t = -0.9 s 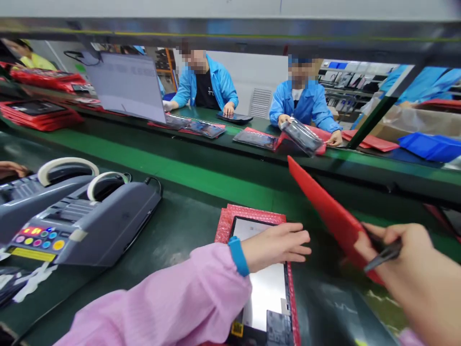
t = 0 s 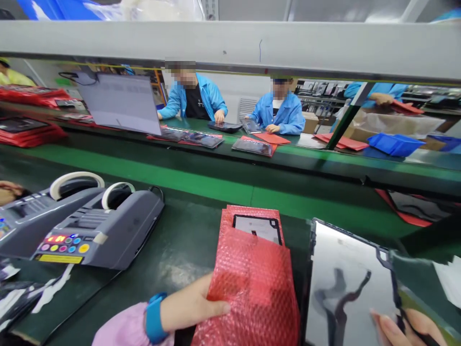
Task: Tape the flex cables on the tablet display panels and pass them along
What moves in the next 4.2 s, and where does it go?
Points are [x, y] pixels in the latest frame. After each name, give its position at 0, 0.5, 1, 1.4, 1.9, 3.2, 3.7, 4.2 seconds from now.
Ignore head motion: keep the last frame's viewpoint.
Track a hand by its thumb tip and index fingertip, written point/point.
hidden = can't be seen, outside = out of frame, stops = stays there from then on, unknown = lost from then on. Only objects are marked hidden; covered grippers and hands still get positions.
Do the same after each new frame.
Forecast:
black tweezers: hidden hidden [297, 249] [383, 329] outside hidden hidden [278, 333]
red bubble wrap bag: [251, 293] [236, 278] [257, 274] stops
small yellow tape piece: hidden hidden hidden hidden [337, 313] hidden hidden [244, 299]
left hand: [237, 306]/[246, 286] [231, 240]/[226, 243] [217, 243]/[219, 249] [229, 276]/[238, 272] [240, 303]/[257, 281] [221, 299]/[247, 292] [223, 296]/[247, 285] [223, 294]/[245, 285]

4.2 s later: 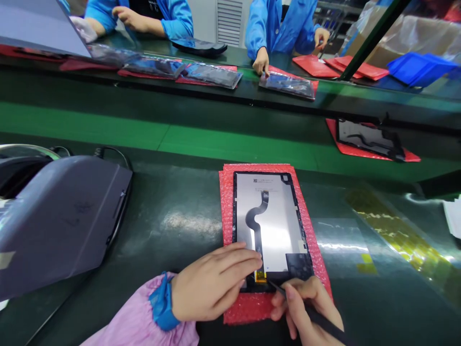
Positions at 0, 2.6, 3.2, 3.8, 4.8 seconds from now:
black tweezers: [310, 311] hidden [273, 222] [270, 215] [408, 240]
white tape strip: hidden [279, 284] [251, 220] [249, 217] [248, 222]
left hand: [235, 277]/[264, 266] [257, 317]/[284, 292] [244, 277]/[256, 273] [232, 253]/[247, 241] [232, 251]/[244, 236]

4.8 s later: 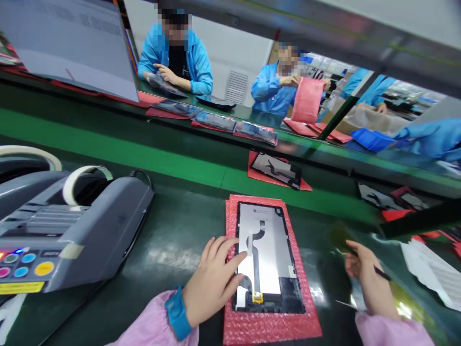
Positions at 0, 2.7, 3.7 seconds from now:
white tape strip: hidden outside [234, 207]
left hand: [235, 271]/[246, 257] outside/[25, 343] [235, 240]/[235, 221]

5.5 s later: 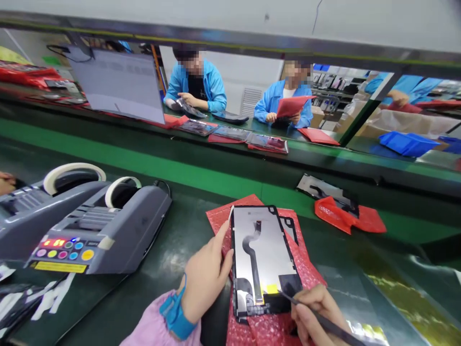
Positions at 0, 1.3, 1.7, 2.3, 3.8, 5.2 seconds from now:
black tweezers: hidden hidden hidden [314, 297] [291, 200] hidden
tablet display panel: [326, 193] [326, 193] [326, 193] [326, 193] [326, 193] [243, 166]
crumpled red bubble wrap bag: [347, 216] [347, 216] [347, 216] [347, 216] [272, 197] [259, 188]
white tape strip: [231, 213] [265, 287] [273, 300] [269, 307] [242, 245] [242, 245]
left hand: [228, 253]/[230, 226] [230, 304]/[258, 285] [232, 313]/[261, 300] [242, 330]/[269, 313] [234, 253]/[243, 240] [213, 234]/[212, 244]

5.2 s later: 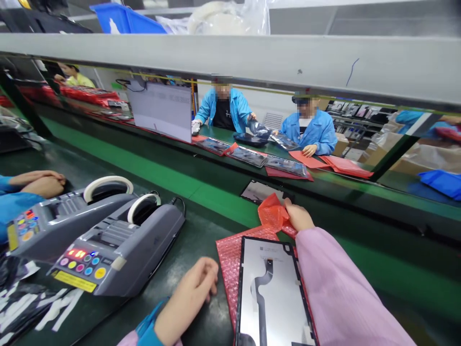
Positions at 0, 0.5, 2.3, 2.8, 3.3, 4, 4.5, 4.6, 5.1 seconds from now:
black tweezers: hidden hidden [346, 210] hidden hidden outside outside outside outside
tablet display panel: [262, 193] [261, 193] [293, 220] [316, 324] outside [290, 330] [282, 311] [290, 315] [284, 288]
crumpled red bubble wrap bag: [276, 215] [266, 216] [322, 215] outside hidden hidden hidden hidden hidden
left hand: [224, 267]/[221, 277] [253, 297]/[242, 274] [284, 254]/[275, 256] [280, 264]/[279, 257] [272, 282]/[268, 272] [277, 279]/[267, 268] [274, 268]/[261, 241] [282, 277]/[272, 240] outside
right hand: [280, 213]/[282, 208] [273, 217]/[275, 211] [334, 210]/[345, 208] outside unknown

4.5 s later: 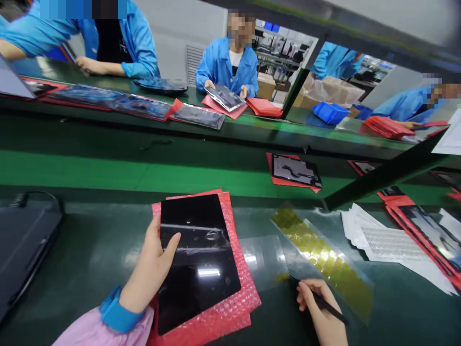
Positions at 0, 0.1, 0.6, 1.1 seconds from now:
tablet display panel: [196, 258] [197, 259] [195, 241] [195, 241]
left hand: [179, 231]/[167, 212] [183, 237]/[169, 208] [272, 287]/[283, 268] [262, 271]/[283, 263]
right hand: [298, 286]/[299, 288] [296, 290]/[298, 290] [291, 285]/[292, 293] [305, 288]/[305, 306]

